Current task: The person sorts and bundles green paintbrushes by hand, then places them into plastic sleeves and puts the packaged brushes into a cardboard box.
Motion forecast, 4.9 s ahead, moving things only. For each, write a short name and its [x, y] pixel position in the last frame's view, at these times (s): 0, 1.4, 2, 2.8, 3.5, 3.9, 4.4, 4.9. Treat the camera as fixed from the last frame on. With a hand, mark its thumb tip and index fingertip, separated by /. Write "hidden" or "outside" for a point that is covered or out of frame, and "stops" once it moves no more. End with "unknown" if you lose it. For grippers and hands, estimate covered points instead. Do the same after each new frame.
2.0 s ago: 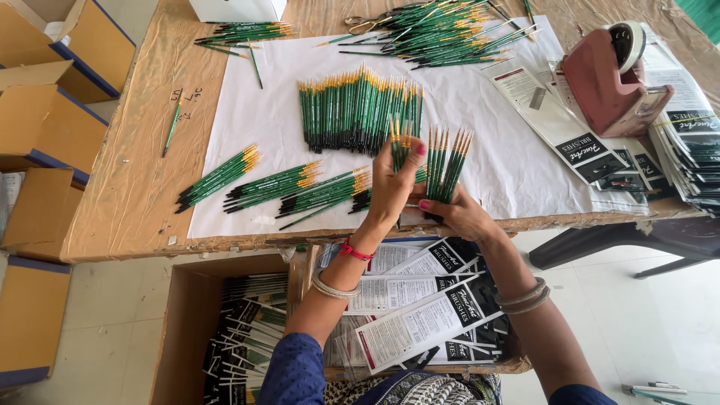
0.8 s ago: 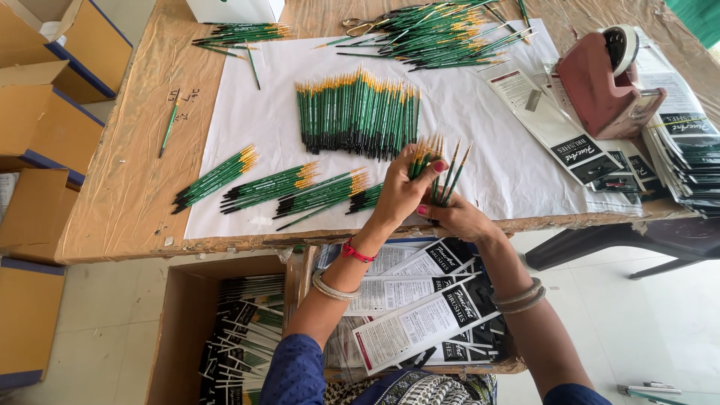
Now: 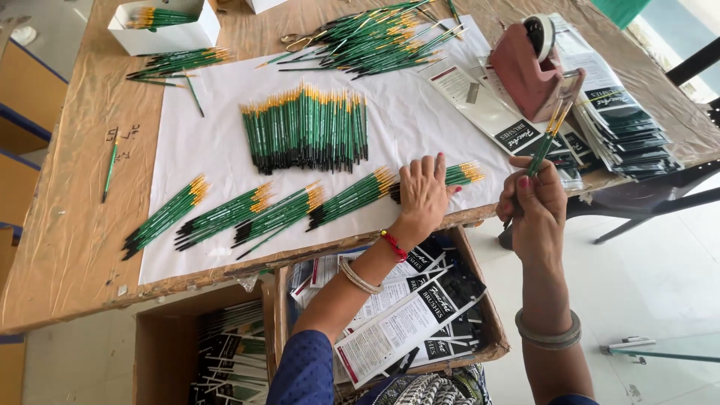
bundle of green paintbrushes: [542, 152] [379, 103] [359, 187] [358, 187] [351, 188] stops
left hand: [460, 187]/[438, 152] [308, 198]/[324, 201] [344, 198]/[357, 182] [376, 211]/[380, 199] stops
right hand: [526, 172]/[518, 161] [371, 101]/[381, 107] [358, 217]/[353, 221] [358, 224]/[354, 204] [356, 227]/[349, 193] [357, 228]/[348, 194] [357, 229]/[349, 200] [356, 233]/[349, 203]

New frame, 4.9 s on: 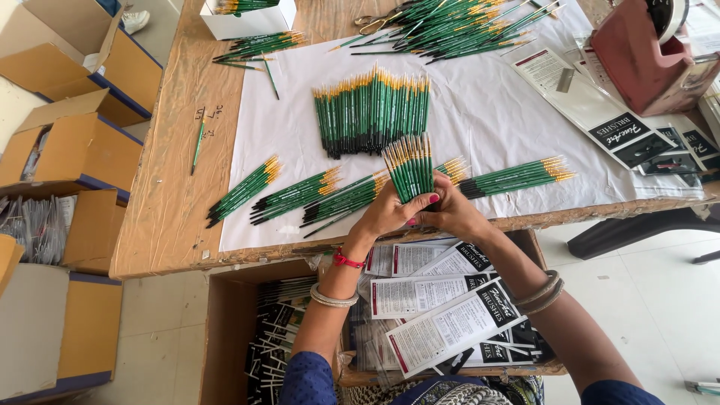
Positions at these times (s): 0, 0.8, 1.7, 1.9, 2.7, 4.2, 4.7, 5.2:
bundle of green paintbrushes: [412, 174] [417, 177] [414, 173] [411, 173] [404, 192] [411, 171] [411, 171] [404, 172]
single green paintbrush: hidden hidden hidden [434, 154] hidden [522, 45] stops
left hand: [434, 198]/[441, 186] [440, 203]/[442, 188] [436, 192]/[439, 179] [433, 186]/[434, 176] [431, 89]/[445, 92] [395, 151]/[403, 153] [416, 159]/[415, 154] [395, 151]/[403, 155]
right hand: [412, 218]/[408, 188] [416, 214]/[410, 200] [413, 210]/[409, 200] [415, 208]/[413, 188] [406, 216]/[400, 219] [408, 201]/[398, 199] [406, 205]/[394, 196] [406, 205]/[392, 194]

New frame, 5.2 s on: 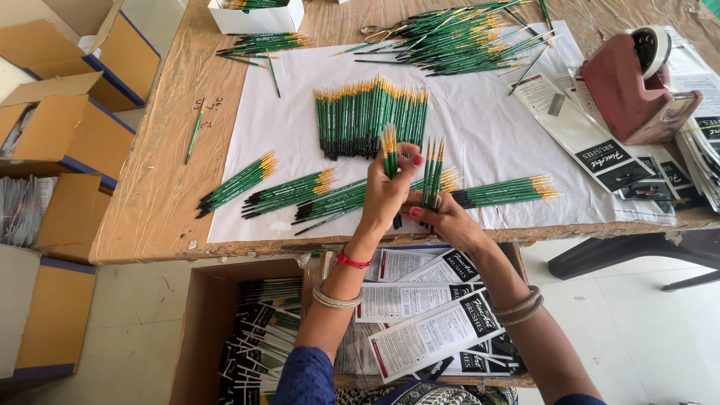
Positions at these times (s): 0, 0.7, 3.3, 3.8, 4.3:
bundle of green paintbrushes: [412, 178] [394, 180] outside [717, 182] [668, 275]
left hand: [405, 156]/[411, 161] [422, 166]/[419, 192] outside outside outside
right hand: [411, 211]/[397, 199] [421, 205]/[415, 183] outside outside [641, 278]/[631, 269]

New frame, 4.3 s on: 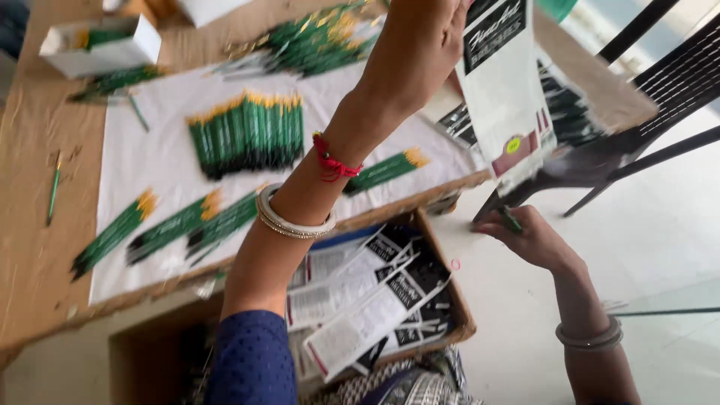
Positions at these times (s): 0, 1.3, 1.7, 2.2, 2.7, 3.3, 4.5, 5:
bundle of green paintbrushes: [510, 220] hidden [513, 279] [531, 284] [536, 298] hidden [437, 316] [397, 309]
bunch of printed plastic sleeves: [504, 90] [463, 285] [463, 289] [473, 297] [485, 300] [484, 299] [407, 354] [346, 362]
printed plastic brush sleeve: [371, 318] [371, 318] [364, 338] [357, 344] [351, 354] [291, 375] [291, 375] hidden
left hand: [468, 2]/[459, 8] [380, 386]/[381, 377] [339, 400]/[353, 387] [355, 386]/[362, 383] [372, 370]/[372, 373] [435, 365]/[425, 341] [349, 349]/[334, 295] [311, 328]/[287, 301]
right hand: [492, 230]/[485, 223] [485, 267]/[470, 253] [480, 278]/[471, 262] [493, 286]/[486, 265] [507, 290]/[494, 263] [505, 292]/[491, 265] [409, 349]/[408, 349] [370, 340]/[361, 320]

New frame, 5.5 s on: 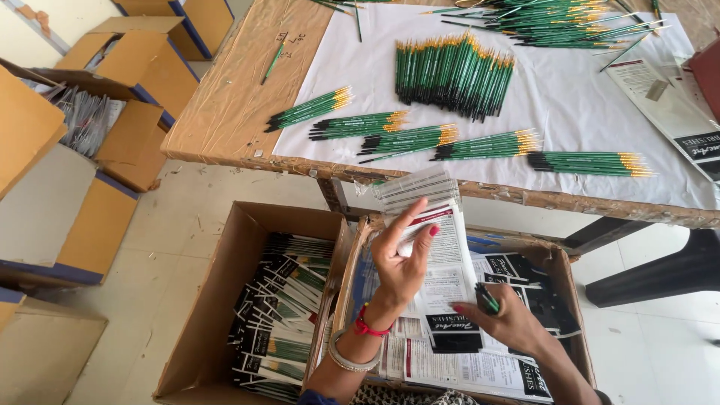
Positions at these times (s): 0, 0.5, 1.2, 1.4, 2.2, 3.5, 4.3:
bundle of green paintbrushes: [487, 299] [503, 311] [523, 271] [538, 266] [571, 252] hidden hidden
bunch of printed plastic sleeves: [439, 264] [457, 286] [473, 281] [463, 292] [470, 283] [429, 226] [445, 288]
printed plastic brush sleeve: hidden hidden hidden hidden hidden [482, 284] [487, 324]
left hand: [438, 232]/[428, 206] [456, 263]/[454, 233] [468, 303]/[470, 278] [464, 298]/[476, 285] [482, 287]/[480, 273] [424, 266]/[443, 243] [457, 267]/[456, 234]
right hand: [459, 312]/[473, 317] [469, 312]/[471, 309] [480, 253]/[481, 262] [494, 247]/[493, 250] [508, 240]/[509, 259] [496, 309]/[488, 302] [464, 288]/[460, 268]

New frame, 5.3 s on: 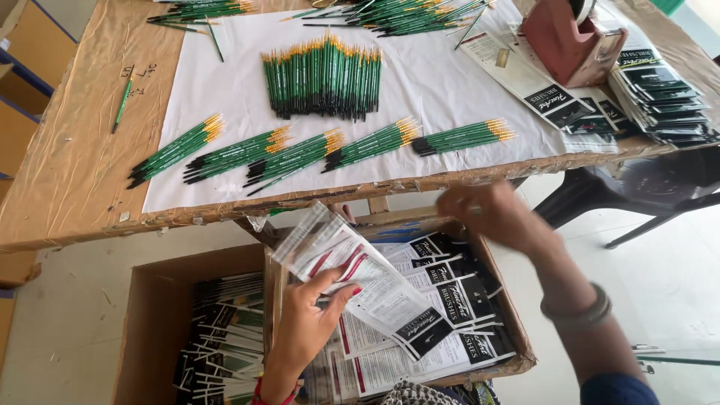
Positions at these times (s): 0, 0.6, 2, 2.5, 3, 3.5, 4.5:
bundle of green paintbrushes: [461, 137] [486, 123] hidden hidden hidden hidden hidden
bunch of printed plastic sleeves: [362, 281] [370, 287] [354, 214] [345, 246] [295, 228] [365, 259] [343, 277]
printed plastic brush sleeve: hidden hidden [387, 229] [397, 279] [423, 286] [422, 292] [420, 309]
left hand: [357, 286]/[352, 273] [362, 288]/[358, 274] [379, 255]/[365, 256] [370, 287]/[354, 245] [322, 267]/[315, 219] [380, 265]/[374, 244] [373, 318]/[369, 312]
right hand: [439, 218]/[436, 203] [479, 124]/[487, 115] [404, 262]/[412, 225] [414, 296]/[403, 282] [444, 290]/[432, 279] [392, 280]/[393, 257] [387, 161]/[386, 144]

